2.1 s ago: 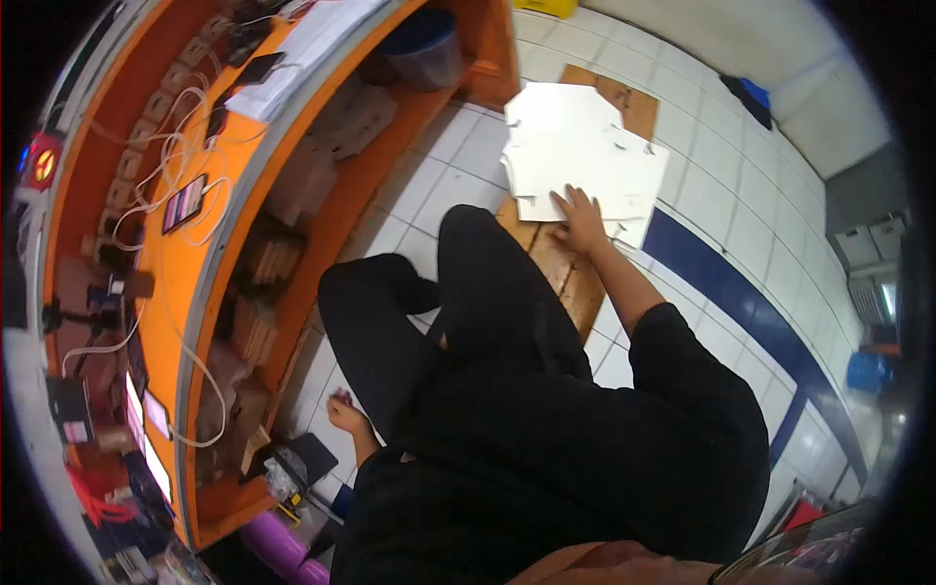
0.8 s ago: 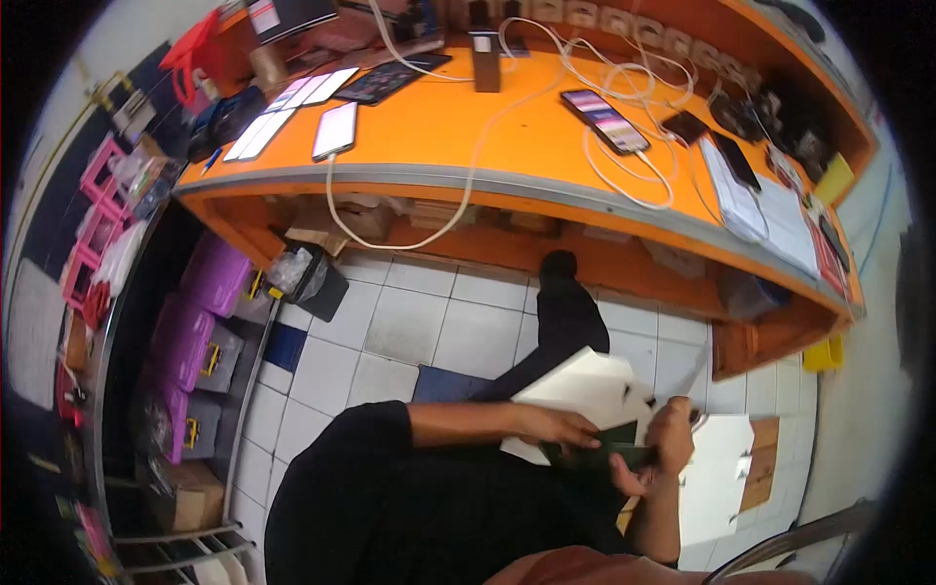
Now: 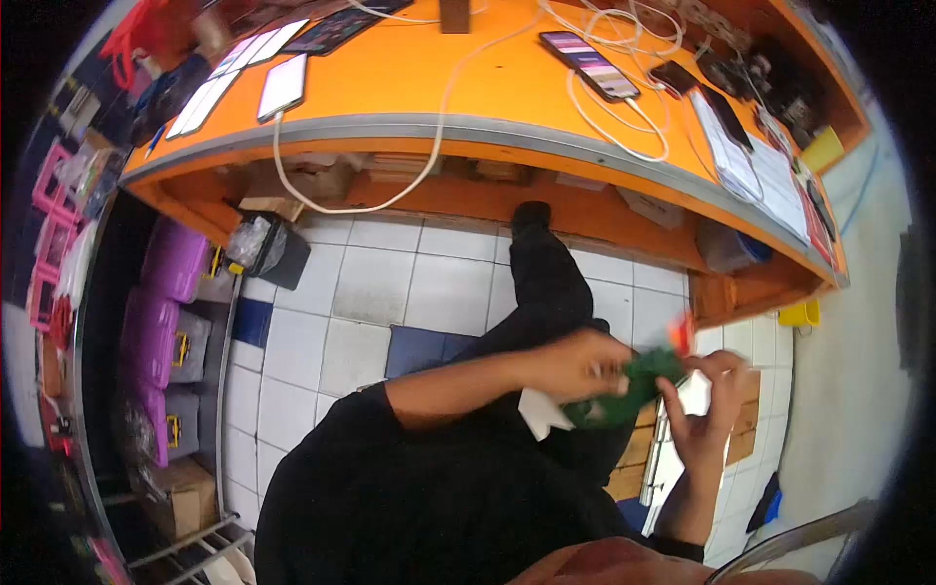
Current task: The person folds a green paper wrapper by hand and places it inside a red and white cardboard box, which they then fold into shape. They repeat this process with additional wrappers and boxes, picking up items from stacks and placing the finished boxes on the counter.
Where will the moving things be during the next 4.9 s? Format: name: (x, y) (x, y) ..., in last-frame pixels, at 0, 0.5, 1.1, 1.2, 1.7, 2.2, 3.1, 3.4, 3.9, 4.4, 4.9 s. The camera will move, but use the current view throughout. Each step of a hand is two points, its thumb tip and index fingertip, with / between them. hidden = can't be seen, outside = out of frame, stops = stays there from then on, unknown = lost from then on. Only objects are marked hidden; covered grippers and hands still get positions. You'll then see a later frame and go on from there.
red and green cardboard box: (607, 392) (625, 273) (617, 293) (619, 298) (604, 293) (591, 318) (575, 321) (602, 320) (612, 357) (613, 335) (604, 341)
left hand: (620, 388)/(627, 375) (636, 296)/(643, 259) (657, 358)/(672, 338) (655, 366)/(675, 347) (631, 397)/(652, 374) (570, 395)/(573, 393) (609, 334)/(630, 328) (622, 365)/(639, 355) (572, 393)/(574, 379) (576, 347)/(568, 324) (576, 363)/(578, 334)
right hand: (646, 395)/(672, 367) (653, 367)/(672, 361) (653, 382)/(687, 369) (660, 378)/(694, 368) (693, 376)/(722, 348) (670, 369)/(701, 323) (634, 405)/(644, 379) (616, 389)/(639, 358) (656, 353)/(662, 336) (630, 368)/(652, 345) (628, 372)/(640, 343)

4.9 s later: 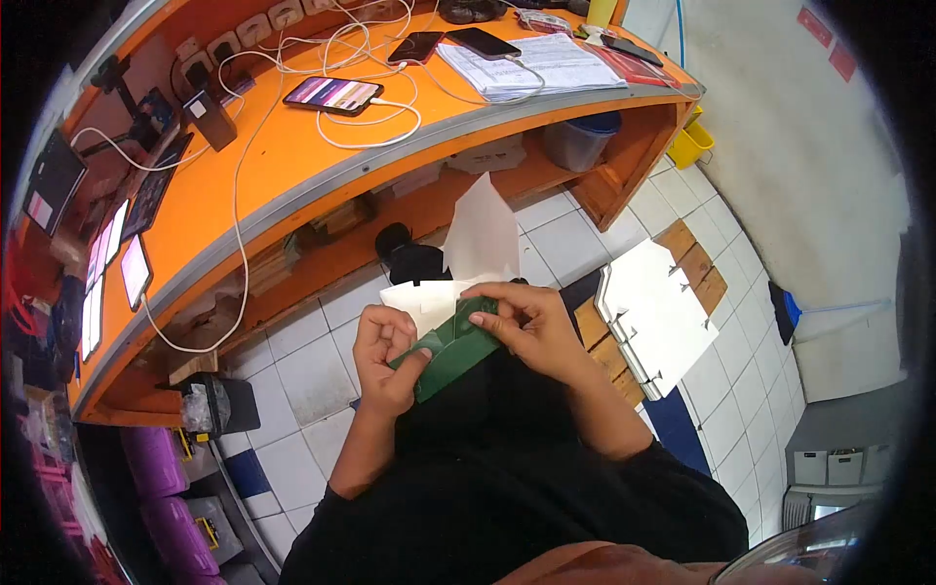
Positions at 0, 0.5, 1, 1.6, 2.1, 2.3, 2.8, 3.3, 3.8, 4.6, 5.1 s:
red and green cardboard box: (456, 307) (434, 301) (440, 313) (433, 324) (114, 247) (119, 235) (173, 177) (192, 168) stops
red and green cardboard box: (658, 317) (658, 317) (658, 317) (658, 317) (658, 317) (658, 317) (658, 317) (657, 312) (661, 309) (674, 311) (691, 316)
left hand: (424, 344)/(398, 322) (413, 321)/(342, 259) (423, 320)/(395, 287) (405, 333)/(387, 321) (126, 322)/(111, 324) (116, 292)/(105, 287) (170, 234)/(151, 212) (379, 420)/(376, 403) (408, 379)/(411, 379) (417, 370)/(417, 370) (425, 360)/(423, 355)
right hand: (478, 319)/(470, 289) (519, 279)/(509, 294) (495, 295)/(492, 271) (495, 287)/(479, 277) (172, 219)/(179, 186) (168, 226)/(174, 206) (238, 167)/(228, 134) (603, 292)/(628, 277) (617, 302)/(624, 293) (644, 287)/(647, 290) (695, 284)/(697, 284)

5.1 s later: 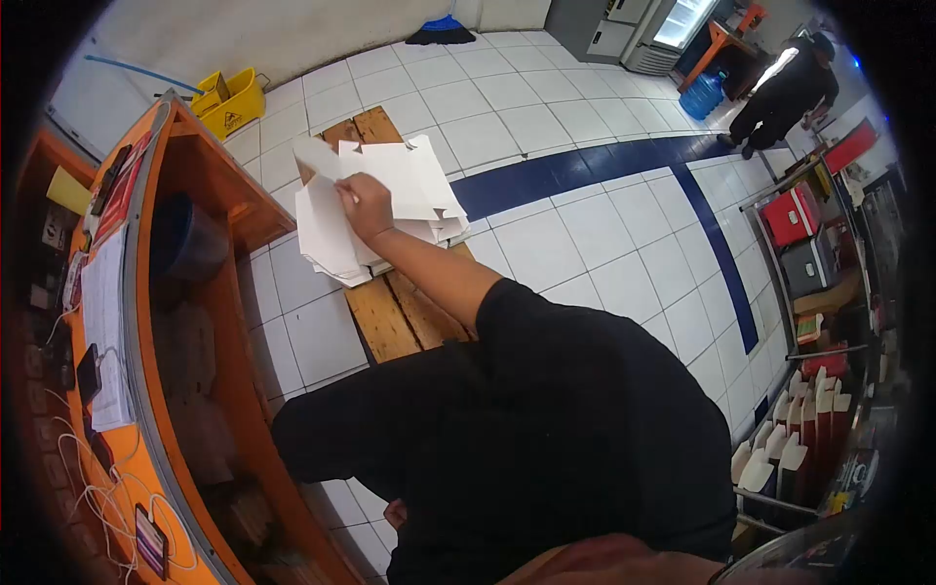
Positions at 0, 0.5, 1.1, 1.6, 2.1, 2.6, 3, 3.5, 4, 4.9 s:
red and green cardboard box: (377, 197) (308, 420) (321, 532) outside outside outside (332, 564) (316, 579) (301, 579) (347, 560)
left hand: (386, 490)/(381, 488) (294, 529)/(293, 500) (359, 578)/(350, 577) outside (337, 584)/(331, 577) (337, 576)/(327, 558) (349, 570)/(345, 561) (336, 578)/outside outside (383, 554)/(386, 539)
right hand: (341, 187)/(341, 184) (378, 508)/(372, 503) (267, 460)/(254, 458) (371, 581)/outside (346, 566)/(329, 578) (345, 570)/(306, 580) (304, 535)/(292, 522) (318, 557)/(308, 553) (268, 513)/(287, 520) (322, 581)/(315, 566)

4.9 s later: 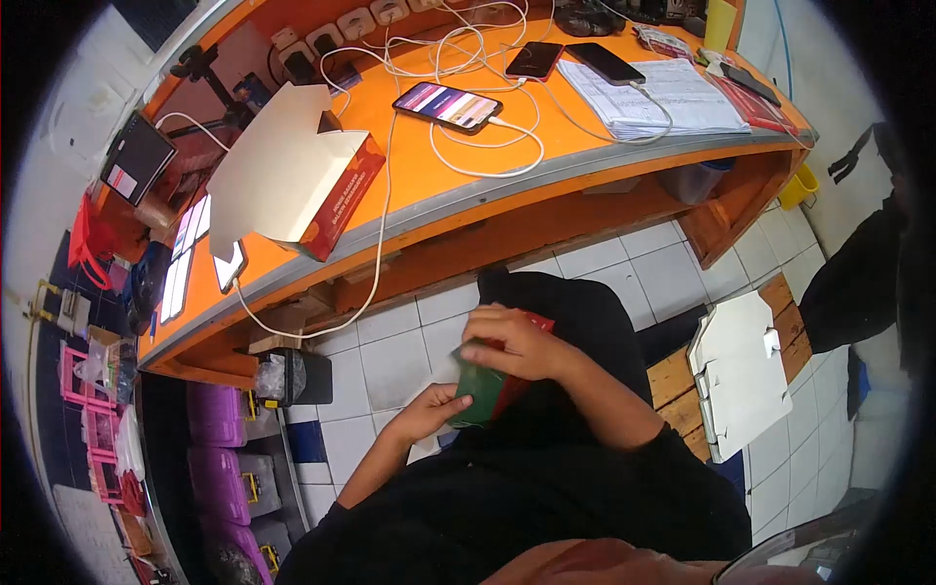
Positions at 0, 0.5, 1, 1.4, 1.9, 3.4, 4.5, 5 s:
red and green cardboard box: (298, 178) (298, 178) (298, 178) (298, 178) (298, 178) (298, 178) (241, 238) (312, 227)
red and green cardboard box: (490, 373) (493, 381) (483, 367) (441, 323) (427, 323) (459, 350) (344, 186) (281, 164)
left hand: (470, 394)/(483, 397) (492, 400)/(503, 410) (481, 402)/(487, 404) (438, 342)/(437, 323) (413, 319)/(404, 303) (420, 340)/(400, 326) (182, 245)/(207, 213) (205, 192)/(214, 173)
right hand: (476, 348)/(486, 338) (495, 381)/(501, 362) (494, 397)/(502, 383) (476, 355)/(477, 333) (472, 338)/(459, 323) (479, 313)/(490, 297) (327, 249)/(355, 196) (319, 135)/(316, 92)

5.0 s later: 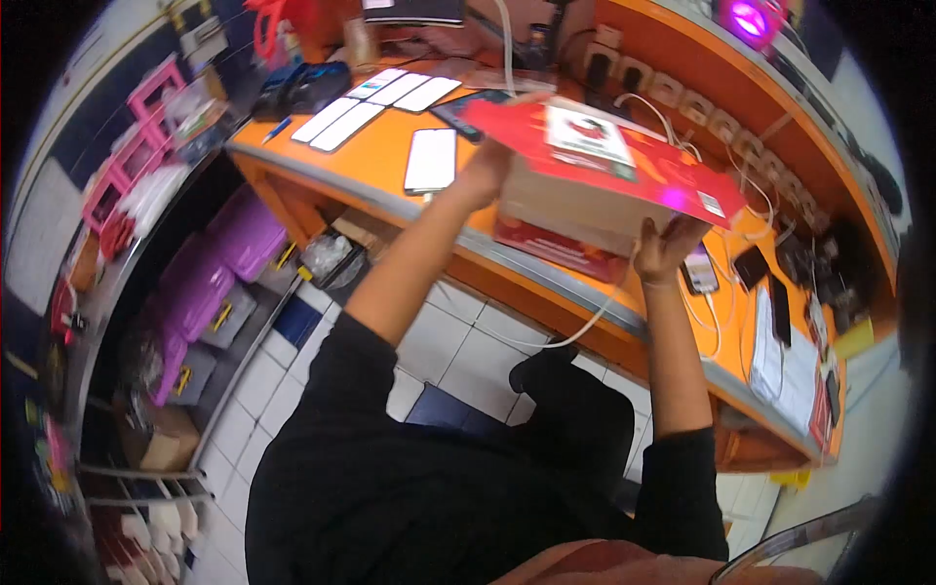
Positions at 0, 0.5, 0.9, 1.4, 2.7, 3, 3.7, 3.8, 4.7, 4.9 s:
red and green cardboard box: (592, 183) (580, 174) (578, 175) (578, 171) (568, 182) (555, 161) (575, 176) stops
red and green cardboard box: (687, 558) (687, 558) (687, 558) (687, 558) (687, 558) (687, 558) (665, 564) (668, 563) (628, 503) (632, 478)
left hand: (521, 128)/(529, 113) (522, 140)/(525, 124) (517, 125)/(520, 129) (524, 135)/(512, 148) (518, 165)/(498, 146) (495, 150)/(499, 142) (537, 486)/(531, 488) (544, 482)/(537, 485) (604, 464)/(609, 460) (575, 436)/(580, 419)
right hand: (647, 212)/(680, 188) (646, 188)/(645, 167) (647, 170)/(640, 171) (641, 167)/(642, 189) (623, 202)/(622, 204) (723, 275)/(726, 277) (660, 523)/(666, 533) (666, 529)/(665, 534) (580, 520)/(592, 507) (606, 500)/(641, 486)

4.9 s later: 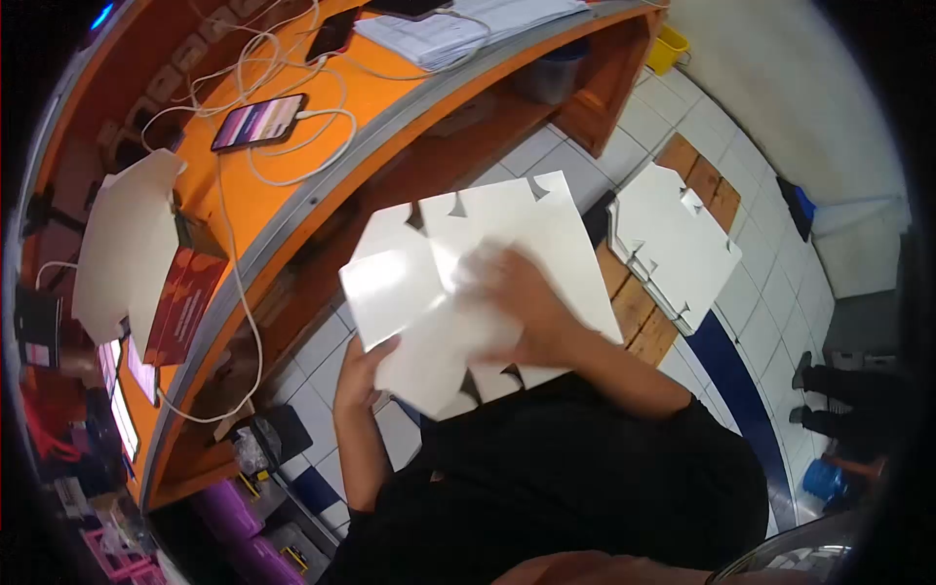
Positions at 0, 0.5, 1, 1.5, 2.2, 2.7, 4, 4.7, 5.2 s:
red and green cardboard box: (475, 292) (366, 367) (319, 388) (316, 378) (364, 375) (337, 375) (368, 416) (373, 424) (310, 404)
left hand: (397, 339)/(395, 315) (300, 395)/(298, 393) (305, 401)/(308, 383) (307, 380)/(311, 366) (357, 397)/(362, 379) (325, 385)/(308, 373) (397, 409)/(411, 406) (394, 421)/(396, 419) (296, 386)/(282, 375)
right hand: (484, 342)/(485, 289) (331, 332)/(328, 313) (350, 365)/(324, 365) (356, 374)/(331, 365) (353, 319)/(352, 313) (349, 358)/(347, 343) (383, 401)/(376, 369) (384, 402)/(374, 390) (350, 360)/(326, 355)

